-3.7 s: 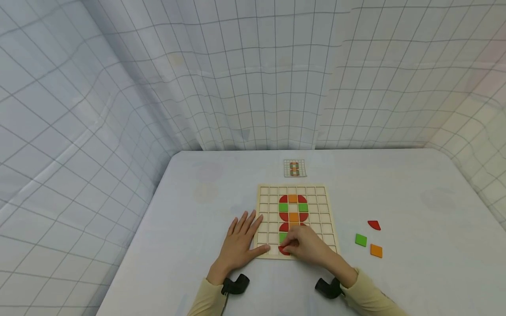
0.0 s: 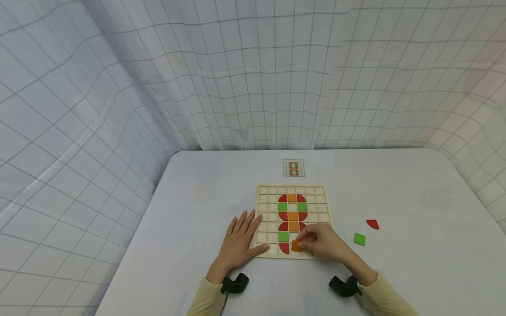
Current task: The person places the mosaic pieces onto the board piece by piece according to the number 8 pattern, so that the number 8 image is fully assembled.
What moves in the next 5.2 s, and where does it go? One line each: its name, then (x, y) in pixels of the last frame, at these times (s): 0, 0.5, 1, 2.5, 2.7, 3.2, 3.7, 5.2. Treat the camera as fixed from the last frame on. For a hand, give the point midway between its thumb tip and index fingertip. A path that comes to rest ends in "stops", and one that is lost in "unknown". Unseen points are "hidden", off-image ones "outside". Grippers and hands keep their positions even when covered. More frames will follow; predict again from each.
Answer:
green square tile: (360, 239) (360, 239) (360, 239) (357, 238) (346, 233) (313, 236) (306, 238) (305, 238)
right hand: (289, 245) (287, 247) (291, 247) (347, 238) (337, 234) (305, 235) (297, 236) (361, 226)

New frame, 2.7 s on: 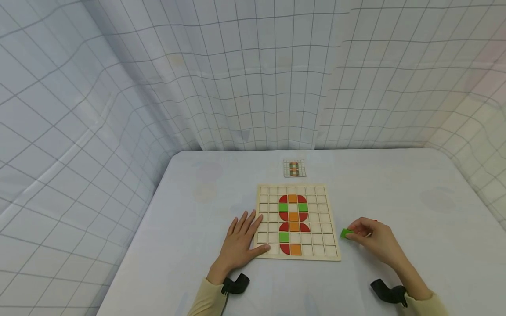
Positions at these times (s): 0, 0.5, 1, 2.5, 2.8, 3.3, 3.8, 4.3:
green square tile: (347, 233) (313, 237) (306, 238) stops
red quarter-circle tile: (374, 224) (374, 224) (374, 224) (373, 224) (373, 228) (351, 233) (319, 241) (311, 238)
right hand: (338, 234) (306, 236) (298, 236) (362, 226) (362, 231) (338, 234) (310, 242) (300, 238)

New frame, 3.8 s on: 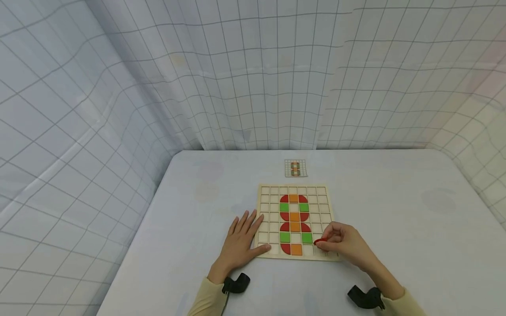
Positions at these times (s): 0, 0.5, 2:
red quarter-circle tile: (320, 241) (312, 238) (307, 249)
right hand: (311, 242) (301, 238) (299, 248)

